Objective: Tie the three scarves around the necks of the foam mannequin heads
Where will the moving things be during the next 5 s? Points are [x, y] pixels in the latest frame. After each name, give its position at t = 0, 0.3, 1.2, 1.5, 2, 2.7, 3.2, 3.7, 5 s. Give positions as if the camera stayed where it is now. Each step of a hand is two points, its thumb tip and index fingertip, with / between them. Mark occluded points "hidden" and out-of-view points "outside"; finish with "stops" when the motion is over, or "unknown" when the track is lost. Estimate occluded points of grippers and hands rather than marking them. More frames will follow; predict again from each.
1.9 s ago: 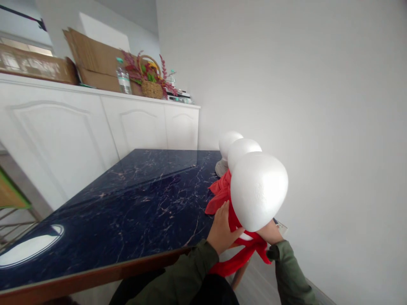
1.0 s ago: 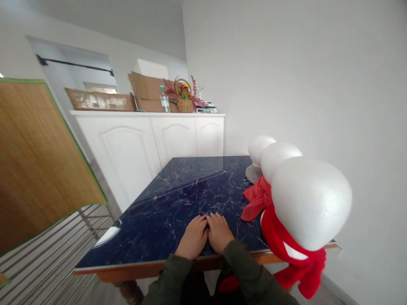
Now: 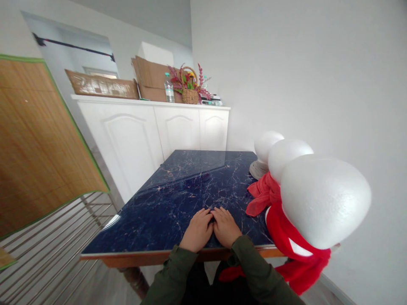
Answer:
white foam mannequin head: [322, 206] [322, 206] [322, 206] [322, 206] [322, 206] [322, 206] [322, 206] [322, 206] [218, 175]
long red scarf: [294, 253] [294, 253] [294, 253] [294, 253] [294, 253] [294, 253] [294, 253] [294, 253] [235, 224]
left hand: [210, 223]/[215, 215] [210, 224]/[214, 216] [210, 224]/[215, 215] [210, 224]/[215, 216] [210, 224]/[214, 216] [210, 224]/[215, 216] [210, 224]/[215, 216] [240, 228]/[244, 217] [212, 202]/[210, 189]
right hand: [216, 223]/[211, 212] [216, 223]/[211, 212] [216, 223]/[211, 212] [216, 223]/[211, 213] [216, 223]/[211, 212] [216, 223]/[211, 212] [215, 223]/[211, 212] [362, 241]/[357, 228] [228, 202]/[234, 195]

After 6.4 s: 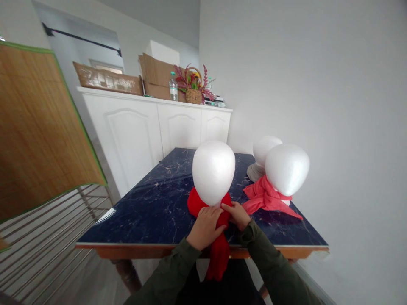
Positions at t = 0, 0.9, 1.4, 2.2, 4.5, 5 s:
long red scarf: [219, 227] [196, 223] [193, 230] [232, 203] [158, 198] [167, 203]
left hand: [224, 228]/[225, 213] [170, 226]/[174, 225] [171, 234]/[180, 236] [128, 199]/[124, 194] unknown
right hand: [221, 205]/[224, 207] [235, 194]/[237, 192] [216, 215]/[210, 209] [254, 203]/[252, 199] [153, 236]/[152, 237] [159, 220]/[162, 206]

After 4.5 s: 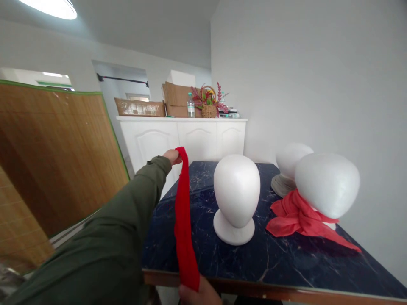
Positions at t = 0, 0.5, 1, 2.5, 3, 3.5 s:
white foam mannequin head: [237, 198] [237, 198] [237, 198] hidden [186, 168] [186, 168]
long red scarf: [183, 220] [190, 224] [196, 232] stops
right hand: [179, 263]/[177, 263] [183, 242]/[186, 226] [246, 233]/[257, 221] [235, 223]/[233, 212] unknown

